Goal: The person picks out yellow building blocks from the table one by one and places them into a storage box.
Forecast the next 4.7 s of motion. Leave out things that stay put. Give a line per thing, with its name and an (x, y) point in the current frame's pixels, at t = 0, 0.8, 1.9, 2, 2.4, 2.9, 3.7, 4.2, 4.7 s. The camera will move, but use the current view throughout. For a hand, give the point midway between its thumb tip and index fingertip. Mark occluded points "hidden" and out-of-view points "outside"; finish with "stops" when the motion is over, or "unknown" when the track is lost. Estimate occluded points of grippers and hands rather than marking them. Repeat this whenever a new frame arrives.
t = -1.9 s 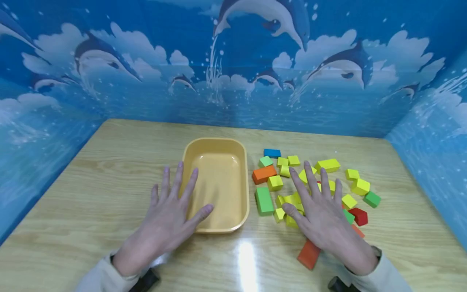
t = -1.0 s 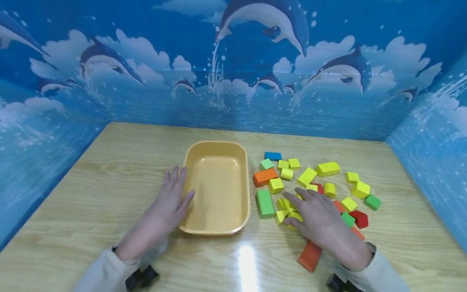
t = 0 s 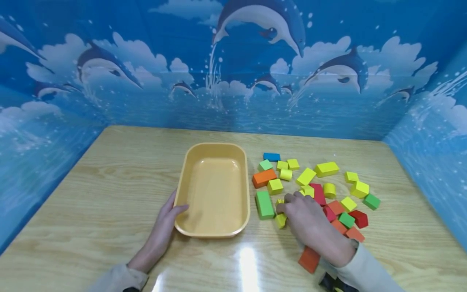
yellow arch block: (282, 220) (237, 191) (228, 214) stops
flat yellow square block: (349, 204) (349, 204) (349, 204) (349, 204) (349, 204) (349, 204) (347, 203) (344, 197) (267, 189)
right hand: (282, 218) (250, 192) (235, 203) (250, 193) (326, 200) (358, 213) (346, 207) (338, 198) (261, 189)

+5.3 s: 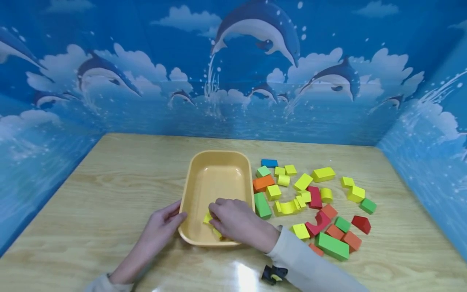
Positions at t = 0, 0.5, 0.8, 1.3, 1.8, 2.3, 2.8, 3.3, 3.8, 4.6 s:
long yellow rectangular block: (324, 174) (324, 174) (324, 174) (316, 175) (301, 170) (229, 186) (209, 206) (195, 218) (199, 227) (203, 225)
right hand: (212, 221) (236, 186) (289, 165) (315, 170) (299, 165) (226, 183) (202, 206) (190, 219) (190, 223) (277, 183)

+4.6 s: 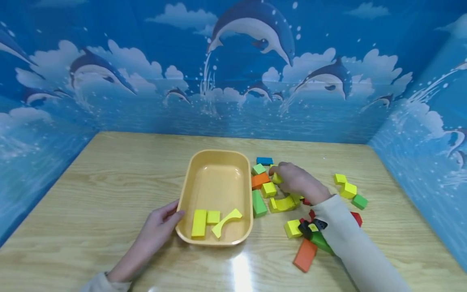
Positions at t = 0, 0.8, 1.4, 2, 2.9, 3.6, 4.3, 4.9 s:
yellow cylinder block: (277, 178) (263, 172) (219, 199) (222, 200) (227, 209) stops
yellow cube block: (348, 191) (348, 191) (348, 191) (348, 191) (348, 191) (349, 187) (346, 187) (294, 184)
yellow cylinder block: (320, 192) (320, 192) (320, 192) (320, 192) (341, 189) (341, 194) (340, 199) (340, 199)
right hand: (272, 180) (258, 176) (218, 199) (221, 198) (322, 204) (341, 189) (334, 190) (291, 186)

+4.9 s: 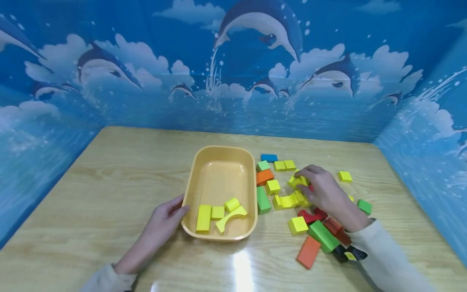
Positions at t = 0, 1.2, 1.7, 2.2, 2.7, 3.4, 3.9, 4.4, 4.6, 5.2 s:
yellow cube block: (300, 182) (240, 197) (242, 193) stops
yellow cylinder block: (350, 198) (350, 198) (350, 198) (343, 195) (337, 193) (280, 184) (232, 218) (231, 220) (231, 222) (236, 221)
right hand: (295, 183) (240, 198) (244, 187) (324, 182) (335, 196) (273, 187) (224, 222) (224, 226) (224, 225) (232, 214)

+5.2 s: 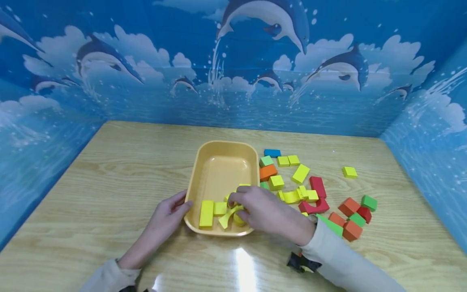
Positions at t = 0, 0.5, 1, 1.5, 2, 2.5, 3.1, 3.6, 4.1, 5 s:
small yellow square block: (350, 172) (347, 171) (345, 170) (333, 167) (273, 165) (220, 189) (219, 196) stops
right hand: (234, 210) (307, 164) (344, 173) (331, 170) (268, 171) (216, 193) (217, 195) (277, 178) (291, 199) (290, 194)

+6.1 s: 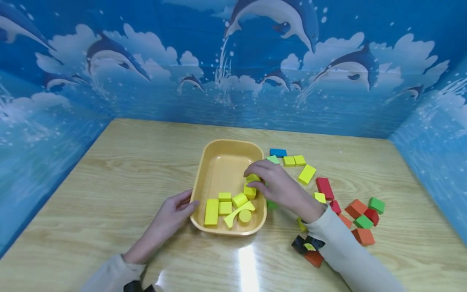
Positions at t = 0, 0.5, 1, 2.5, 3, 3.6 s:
small yellow block: (252, 178) (237, 184) (237, 191) (239, 195) stops
yellow arch block: (293, 193) (293, 193) (293, 193) (290, 196) (289, 175) (233, 179)
right hand: (245, 183) (233, 185) (236, 188) (287, 198) (291, 181) (238, 184)

